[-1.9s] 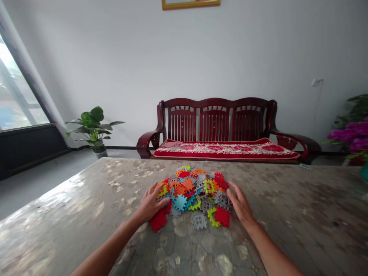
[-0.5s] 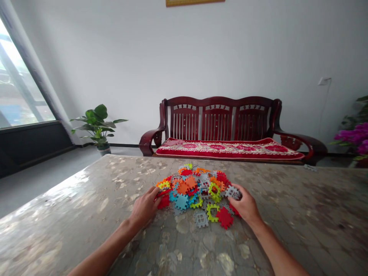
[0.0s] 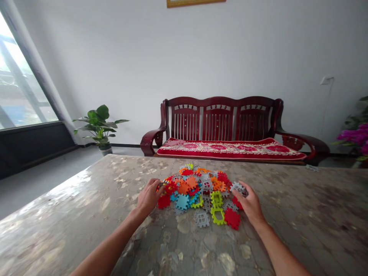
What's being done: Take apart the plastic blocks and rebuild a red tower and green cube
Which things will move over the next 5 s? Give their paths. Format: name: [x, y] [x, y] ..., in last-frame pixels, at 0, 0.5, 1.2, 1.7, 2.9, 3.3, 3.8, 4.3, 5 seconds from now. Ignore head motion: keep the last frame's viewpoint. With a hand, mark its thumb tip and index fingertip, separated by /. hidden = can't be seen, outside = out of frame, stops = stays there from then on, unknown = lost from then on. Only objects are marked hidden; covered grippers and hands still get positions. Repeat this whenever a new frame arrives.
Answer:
left hand: [163, 185]/[162, 188] [157, 186]/[156, 181] [159, 189]/[162, 186] [160, 189]/[162, 185] [168, 193]/[170, 185] [166, 190]/[167, 183] [164, 189]/[165, 181] [165, 191]/[168, 185] [166, 191]/[168, 185]
right hand: [234, 189]/[237, 182] [237, 190]/[236, 185] [237, 193]/[235, 188] [237, 193]/[234, 189] [233, 195]/[233, 186] [230, 188]/[231, 180] [224, 193]/[225, 180] [209, 193]/[209, 173] [216, 185]/[213, 177]

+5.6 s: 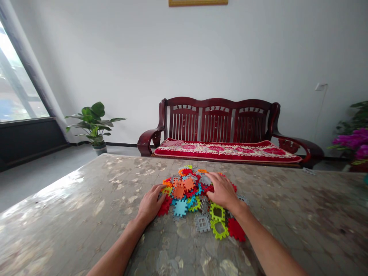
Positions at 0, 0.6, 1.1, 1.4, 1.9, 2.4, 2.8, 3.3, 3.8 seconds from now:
left hand: [165, 193]/[167, 187] [165, 193]/[167, 187] [165, 194]/[167, 187] [165, 194]/[167, 188] [159, 188]/[161, 181] [152, 184]/[152, 176] [151, 183]/[149, 174] [159, 184]/[160, 178] [199, 191]/[197, 173]
right hand: [212, 191]/[205, 174] [216, 183]/[211, 178] [224, 181]/[223, 179] [229, 180]/[226, 179] [244, 182]/[241, 178] [243, 186]/[240, 184] stops

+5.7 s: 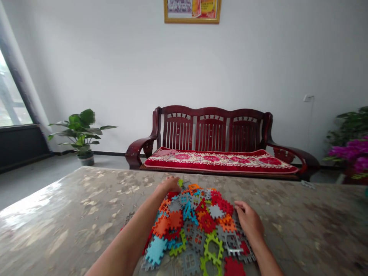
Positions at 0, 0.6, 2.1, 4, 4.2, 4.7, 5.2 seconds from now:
pile of colorful plastic blocks: [194, 220] [190, 220] [189, 225] [190, 222] [189, 223] [189, 224] [187, 227]
left hand: [179, 191]/[179, 181] [170, 189]/[172, 184] [179, 210]/[187, 194] unknown
right hand: [238, 206]/[234, 204] [238, 206]/[234, 204] [238, 206]/[234, 203] [227, 206]/[224, 199] [226, 206]/[223, 198] [224, 206]/[222, 196] [221, 201]/[219, 191]

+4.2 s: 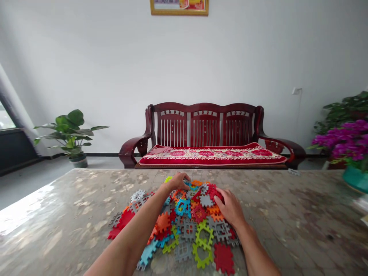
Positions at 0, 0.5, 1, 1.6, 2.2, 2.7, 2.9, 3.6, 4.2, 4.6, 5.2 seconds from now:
pile of colorful plastic blocks: [184, 215] [183, 216] [179, 220] [180, 219] [181, 216] [183, 216] [181, 217] [178, 219] stops
left hand: [187, 190]/[187, 181] [181, 191]/[186, 188] [161, 210]/[170, 213] [138, 237]/[134, 205] [134, 209]/[138, 202] [138, 209]/[139, 201] [139, 210]/[141, 200] [135, 203]/[136, 192] [152, 205]/[159, 191] [145, 224]/[148, 200] [160, 245]/[169, 222]
right hand: [217, 196]/[215, 189] [215, 196]/[214, 187] [212, 192]/[210, 183] [217, 189]/[214, 187] [201, 182]/[209, 179] [199, 187]/[200, 182] [197, 185]/[196, 179] [192, 185]/[192, 182] [213, 207]/[216, 196] [212, 218]/[216, 201] [214, 216]/[214, 200]

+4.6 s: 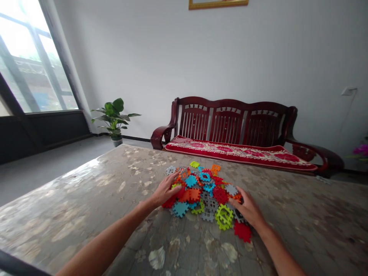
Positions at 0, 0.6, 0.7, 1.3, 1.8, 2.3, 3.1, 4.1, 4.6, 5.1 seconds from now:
left hand: [181, 187]/[181, 174] [190, 205]/[196, 192] [189, 200]/[196, 193] [188, 184]/[187, 174] [179, 214]/[179, 186] [187, 193]/[195, 183] [164, 181]/[164, 172] [170, 181]/[168, 175] [177, 184]/[176, 178] [177, 183]/[176, 178]
right hand: [231, 198]/[235, 187] [233, 197]/[234, 186] [235, 196]/[236, 185] [231, 191]/[233, 180] [227, 217]/[228, 188] [233, 195]/[231, 188] [238, 225]/[234, 207] [224, 205]/[230, 183] [221, 183]/[218, 175] [236, 214]/[229, 191]

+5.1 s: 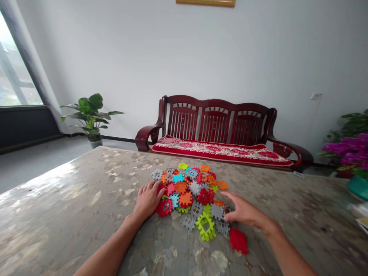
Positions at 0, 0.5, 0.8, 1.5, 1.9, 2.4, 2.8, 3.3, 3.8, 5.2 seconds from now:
left hand: [163, 189]/[162, 182] [162, 189]/[162, 182] [162, 188]/[162, 182] [162, 189]/[161, 182] [162, 189]/[161, 183] [162, 189]/[161, 183] [161, 189]/[161, 182] [161, 190]/[163, 183] [159, 186]/[159, 183] [154, 183]/[154, 176]
right hand: [225, 217]/[218, 192] [222, 220]/[218, 192] [221, 217]/[219, 187] [220, 201]/[217, 194] [225, 191]/[222, 188] [220, 185]/[219, 179] [224, 195]/[223, 188] [222, 195]/[221, 187] [221, 194]/[221, 185] [220, 196]/[223, 182]

